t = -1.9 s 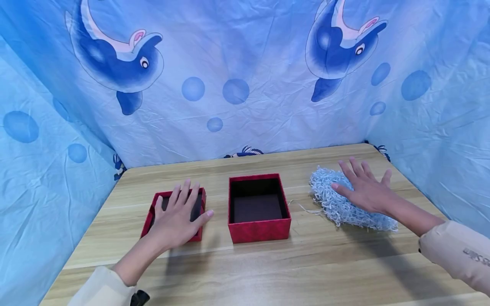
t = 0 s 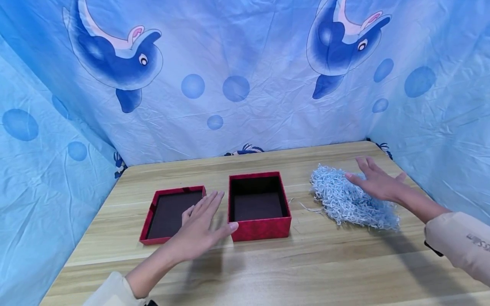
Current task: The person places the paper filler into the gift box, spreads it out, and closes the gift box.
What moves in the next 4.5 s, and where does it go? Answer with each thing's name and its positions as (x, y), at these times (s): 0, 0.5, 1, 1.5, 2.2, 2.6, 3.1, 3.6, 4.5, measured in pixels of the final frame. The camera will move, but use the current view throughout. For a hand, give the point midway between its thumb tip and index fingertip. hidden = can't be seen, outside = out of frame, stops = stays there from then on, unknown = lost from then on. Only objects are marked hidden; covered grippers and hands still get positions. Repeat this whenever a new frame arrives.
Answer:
right hand: (352, 165) (351, 164) (350, 165) (347, 166) (343, 175) (340, 181) (337, 191) (334, 195) (337, 196)

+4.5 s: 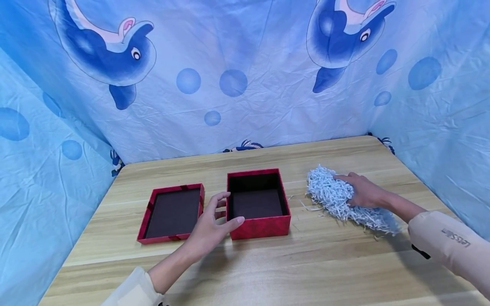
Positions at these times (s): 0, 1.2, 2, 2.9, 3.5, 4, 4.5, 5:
light blue shredded paper filler: (345, 198) (345, 189) (343, 174) (321, 164) (300, 162) (279, 168) (262, 174) (253, 181)
right hand: (338, 192) (343, 178) (342, 162) (319, 151) (297, 150) (278, 158) (262, 164) (251, 172)

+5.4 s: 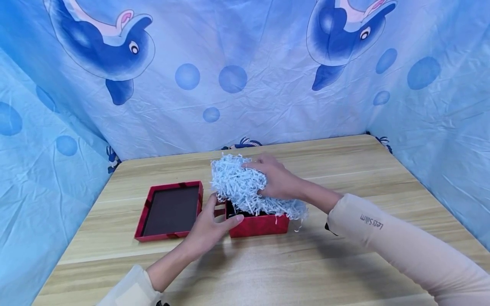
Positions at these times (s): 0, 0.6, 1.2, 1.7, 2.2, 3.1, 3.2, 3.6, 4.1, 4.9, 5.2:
light blue shredded paper filler: (250, 187) (250, 192) (252, 193) (254, 196) (253, 197) (254, 198) (254, 198) (255, 198) hidden hidden (253, 197)
right hand: (245, 181) (243, 191) (231, 188) (232, 198) (231, 203) unknown

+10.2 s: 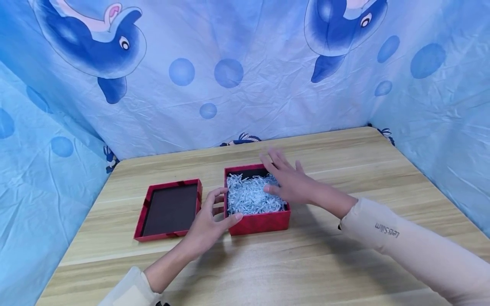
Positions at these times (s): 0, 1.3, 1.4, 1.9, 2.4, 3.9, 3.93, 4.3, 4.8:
right hand: (257, 172) (244, 190) (243, 192) (240, 196) (256, 172) (262, 179) (262, 179) (266, 164) (267, 164)

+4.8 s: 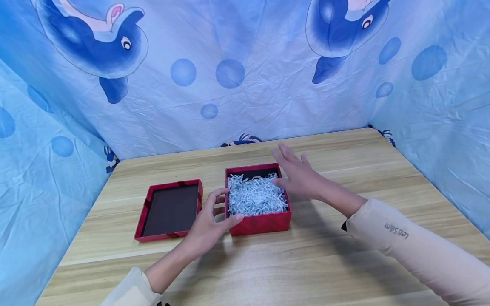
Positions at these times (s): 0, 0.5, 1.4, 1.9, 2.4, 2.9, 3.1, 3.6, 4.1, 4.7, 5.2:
left hand: (230, 203) (230, 202) (214, 191) (189, 182) (155, 177) (141, 184) (138, 187) (140, 196) (142, 197) stops

